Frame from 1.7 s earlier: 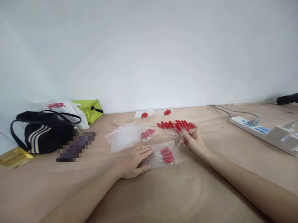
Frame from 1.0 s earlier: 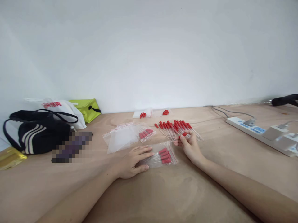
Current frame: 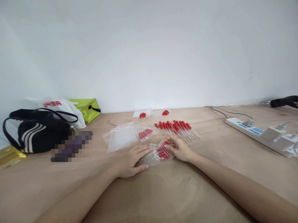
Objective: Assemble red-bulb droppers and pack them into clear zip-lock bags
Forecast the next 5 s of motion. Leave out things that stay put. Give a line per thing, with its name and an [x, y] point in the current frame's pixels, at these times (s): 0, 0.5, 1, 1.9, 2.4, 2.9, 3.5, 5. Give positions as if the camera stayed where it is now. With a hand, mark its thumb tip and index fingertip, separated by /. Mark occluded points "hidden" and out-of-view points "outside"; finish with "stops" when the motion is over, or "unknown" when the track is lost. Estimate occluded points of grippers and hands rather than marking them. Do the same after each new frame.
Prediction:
clear zip-lock bag of droppers: [157, 154] [158, 154] [159, 155] [163, 151] [166, 145] [146, 132] stops
clear zip-lock bag: hidden hidden hidden hidden hidden [123, 137] [147, 150] [158, 156]
red-bulb dropper: [160, 147] [155, 152] hidden hidden hidden hidden hidden hidden
right hand: [164, 147]/[164, 144] [165, 145]/[167, 142] [165, 147]/[169, 149] [170, 144]/[176, 145] [171, 135]/[176, 135] [144, 124]/[143, 127] [172, 127]/[173, 128] [164, 138]/[164, 135]

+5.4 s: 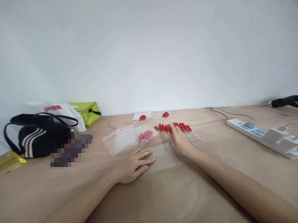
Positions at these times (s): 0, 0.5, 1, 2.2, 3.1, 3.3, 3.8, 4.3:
red-bulb dropper: [172, 135] [185, 139] [184, 139] [165, 153] [167, 152] [164, 154] [158, 158] [161, 156]
left hand: [147, 168]/[157, 160] [147, 168]/[152, 158] [147, 168]/[152, 156] [149, 167]/[155, 156] [148, 167]/[154, 157] [148, 167]/[156, 161] [147, 166]/[155, 158] [147, 163]/[153, 155]
right hand: [172, 135]/[169, 126] [186, 136]/[190, 129] [185, 135]/[189, 131] [171, 154]/[170, 152] [172, 156]/[170, 157] [170, 156]/[167, 157] [168, 158]/[172, 158] [171, 133]/[171, 131]

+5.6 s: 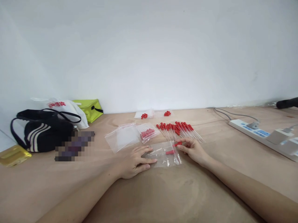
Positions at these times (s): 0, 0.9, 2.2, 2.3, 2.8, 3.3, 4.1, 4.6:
red-bulb dropper: [171, 147] [160, 151] [159, 150] [159, 150] hidden hidden hidden hidden
red-bulb dropper: hidden hidden [181, 129] [183, 134] [175, 147] [163, 156] [162, 152] [162, 152]
left hand: [149, 167]/[157, 162] [149, 166]/[157, 161] [149, 163]/[156, 160] [148, 163]/[156, 160] [148, 163]/[157, 160] [149, 163]/[157, 160] [147, 160]/[153, 159] unknown
right hand: [177, 146]/[177, 143] [170, 152]/[171, 151] [179, 131]/[180, 123] [181, 133]/[186, 122] [179, 143]/[182, 142] [173, 155]/[171, 152] [162, 130]/[166, 129] [182, 133]/[188, 122]

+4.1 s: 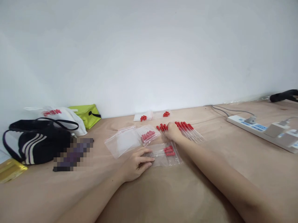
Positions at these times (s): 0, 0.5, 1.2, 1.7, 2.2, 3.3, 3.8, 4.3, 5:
red-bulb dropper: hidden [184, 135] [174, 149] [164, 156] [164, 155] [164, 155] [164, 155] hidden hidden
red-bulb dropper: hidden hidden hidden hidden hidden [188, 143] [191, 141] [186, 147] [172, 156]
right hand: [162, 131]/[166, 130] [182, 133]/[188, 121] [181, 140]/[180, 140] [175, 152]/[174, 154] [166, 131]/[167, 128] [187, 138]/[188, 138] [192, 137]/[195, 132] [186, 144]/[188, 140] [177, 153]/[177, 155]

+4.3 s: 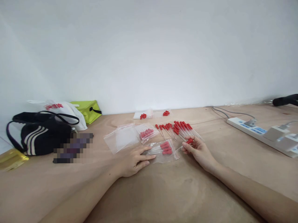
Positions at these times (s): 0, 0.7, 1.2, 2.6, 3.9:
clear zip-lock bag: [162, 152] [162, 152] [162, 152] [162, 129] [146, 131]
clear zip-lock bag: hidden hidden hidden [122, 136] [161, 163]
red-bulb dropper: [183, 146] [169, 154] [165, 157] hidden hidden
left hand: [148, 162]/[156, 157] [149, 163]/[156, 153] [149, 163]/[155, 153] [128, 142]/[124, 137] [152, 170]/[160, 160]
right hand: [184, 143]/[186, 139] [174, 152]/[174, 154] [173, 154]/[177, 156] [172, 124]/[172, 123] [174, 152]/[173, 150]

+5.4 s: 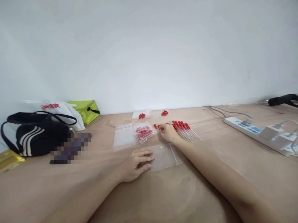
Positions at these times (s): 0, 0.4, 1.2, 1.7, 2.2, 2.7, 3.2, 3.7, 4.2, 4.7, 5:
red-bulb dropper: [159, 130] [161, 126] [177, 142] [165, 151] [160, 153] [160, 155] stops
red-bulb dropper: hidden hidden hidden hidden hidden hidden [162, 131] [191, 135] [174, 146] [160, 153] [160, 153]
left hand: [150, 166]/[155, 159] [148, 165]/[154, 158] [147, 163]/[150, 151] [147, 164]/[151, 150] [147, 164]/[151, 153] [147, 163]/[152, 153] [147, 164]/[152, 155] [147, 164]/[151, 155] [147, 164]/[151, 150] [148, 163]/[152, 149] [148, 164]/[154, 155]
right hand: [161, 132]/[159, 131] [163, 132]/[162, 125] [180, 138]/[181, 139] [171, 154]/[175, 149] [170, 150]/[167, 151] [173, 134]/[170, 134] [161, 129]/[163, 129] [187, 132]/[196, 123] [182, 138]/[180, 138] [167, 150]/[170, 154] [174, 141]/[174, 145]

